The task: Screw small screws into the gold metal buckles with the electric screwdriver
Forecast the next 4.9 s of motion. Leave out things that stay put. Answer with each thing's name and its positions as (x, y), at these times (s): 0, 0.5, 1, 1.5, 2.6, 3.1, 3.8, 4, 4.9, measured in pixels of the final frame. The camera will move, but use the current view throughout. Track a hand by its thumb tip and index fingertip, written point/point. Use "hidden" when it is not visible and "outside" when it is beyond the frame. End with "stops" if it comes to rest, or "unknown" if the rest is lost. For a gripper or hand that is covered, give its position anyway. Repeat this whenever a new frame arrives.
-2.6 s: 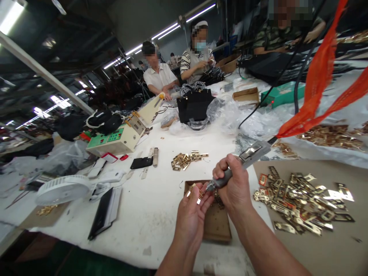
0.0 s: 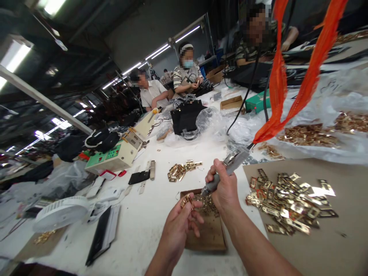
grey electric screwdriver: (228, 169) (221, 167) (225, 161) (219, 166) hidden hidden (212, 179) stops
gold metal buckle: (186, 201) (258, 184) (216, 192) (223, 214) hidden hidden (179, 226) (183, 221) (187, 218)
left hand: (193, 201)/(194, 195) (258, 194)/(250, 176) (223, 184)/(226, 181) (233, 215)/(241, 210) unknown
right hand: (216, 161)/(217, 170) (216, 157)/(211, 166) (219, 162)/(214, 169) (213, 159)/(211, 167) unknown

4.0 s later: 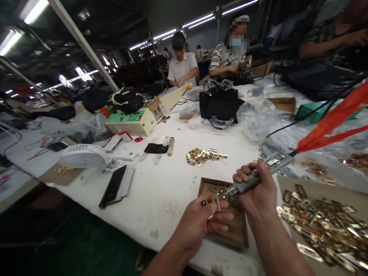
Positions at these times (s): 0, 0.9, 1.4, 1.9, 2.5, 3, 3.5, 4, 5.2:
grey electric screwdriver: (262, 174) (282, 174) (281, 185) (287, 185) (284, 187) (284, 187) (284, 188) (284, 189) (275, 184)
gold metal buckle: (209, 205) (212, 203) (215, 202) (216, 201) (217, 201) (217, 199) (217, 200) (217, 200) (215, 191)
left hand: (218, 202)/(219, 201) (227, 198)/(223, 202) (227, 201)/(227, 205) (232, 200)/(231, 202) (234, 195)/(234, 203) (235, 195)/(236, 205) (235, 195)/(236, 203) (237, 195)/(235, 205) (224, 187)/(223, 190)
right hand: (260, 162)/(253, 168) (259, 170)/(256, 178) (239, 181)/(245, 191) (252, 185)/(254, 188) (247, 185)/(249, 192) (246, 185)/(249, 192) (248, 185)/(250, 192) (245, 185)/(248, 193) (238, 183)/(242, 188)

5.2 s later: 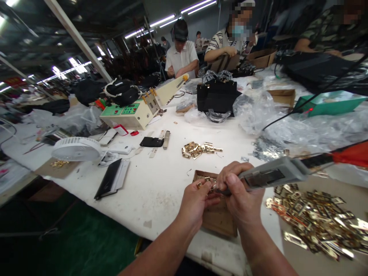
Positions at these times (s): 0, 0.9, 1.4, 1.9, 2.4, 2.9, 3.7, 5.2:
grey electric screwdriver: (263, 176) (259, 178) (259, 179) (261, 178) (253, 172) (259, 174) (258, 173) (248, 171)
left hand: (215, 180)/(214, 182) (214, 179)/(216, 185) (216, 178)/(216, 184) (214, 178)/(214, 183) (216, 179)/(215, 185) (217, 180)/(216, 185) (217, 181)/(216, 186) (218, 183)/(217, 191)
right hand: (227, 175)/(230, 180) (221, 175)/(227, 184) (220, 176)/(226, 184) (224, 179)/(229, 181) (217, 176)/(221, 182) (222, 177)/(227, 182) (220, 176)/(225, 183) (213, 176)/(220, 183)

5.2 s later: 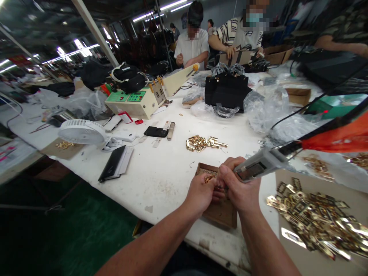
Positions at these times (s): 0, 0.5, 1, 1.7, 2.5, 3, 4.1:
grey electric screwdriver: (257, 165) (258, 170) (273, 168) (268, 167) (266, 168) (268, 164) (276, 162)
gold metal buckle: (210, 179) (210, 177) (211, 180) (212, 180) (211, 178) (210, 177) (222, 178)
left hand: (222, 175)/(220, 183) (223, 173)/(221, 181) (218, 173)/(219, 176) (222, 174)/(219, 179) (221, 177)/(217, 180) (219, 170)/(218, 177) (222, 167)/(223, 173)
right hand: (220, 167)/(226, 175) (224, 170)/(231, 177) (242, 168)/(242, 172) (235, 167)/(237, 173) (229, 166)/(234, 176) (236, 168)/(237, 172) (247, 159)/(243, 166)

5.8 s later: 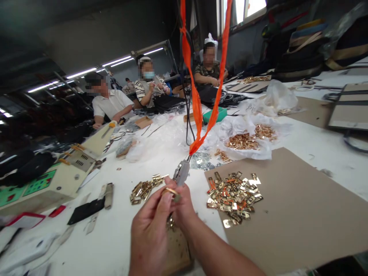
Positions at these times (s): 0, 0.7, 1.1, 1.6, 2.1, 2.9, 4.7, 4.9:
grey electric screwdriver: (181, 178) (144, 223) (87, 275) (94, 263) (132, 248) (194, 226) hidden (200, 216)
gold metal buckle: (172, 192) outside outside outside outside hidden (190, 242) (191, 241)
cardboard tray of small screws: (175, 247) (175, 247) (175, 247) (175, 247) (169, 242) (165, 210) stops
left hand: (169, 194)/(170, 186) outside outside outside outside (144, 260)/(135, 244) (199, 241)/(201, 240) (200, 240)/(201, 239)
right hand: (171, 178)/(172, 188) (132, 228)/(143, 228) outside (79, 269)/(99, 264) (113, 249)/(132, 248) (179, 222)/(187, 226) unknown

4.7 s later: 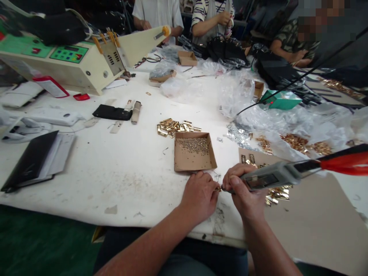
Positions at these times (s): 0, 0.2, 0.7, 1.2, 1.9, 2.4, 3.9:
grey electric screwdriver: hidden (259, 177) (257, 179) (257, 177) (255, 174) (256, 177) (286, 188)
gold metal buckle: (217, 189) (218, 188) (216, 190) (216, 192) (218, 191) (218, 193) (248, 243)
left hand: (217, 191)/(218, 191) (217, 191)/(217, 191) (217, 190)/(215, 193) (218, 192)/(216, 193) (218, 192)/(216, 192) (218, 192)/(216, 192) (228, 228)/(228, 236)

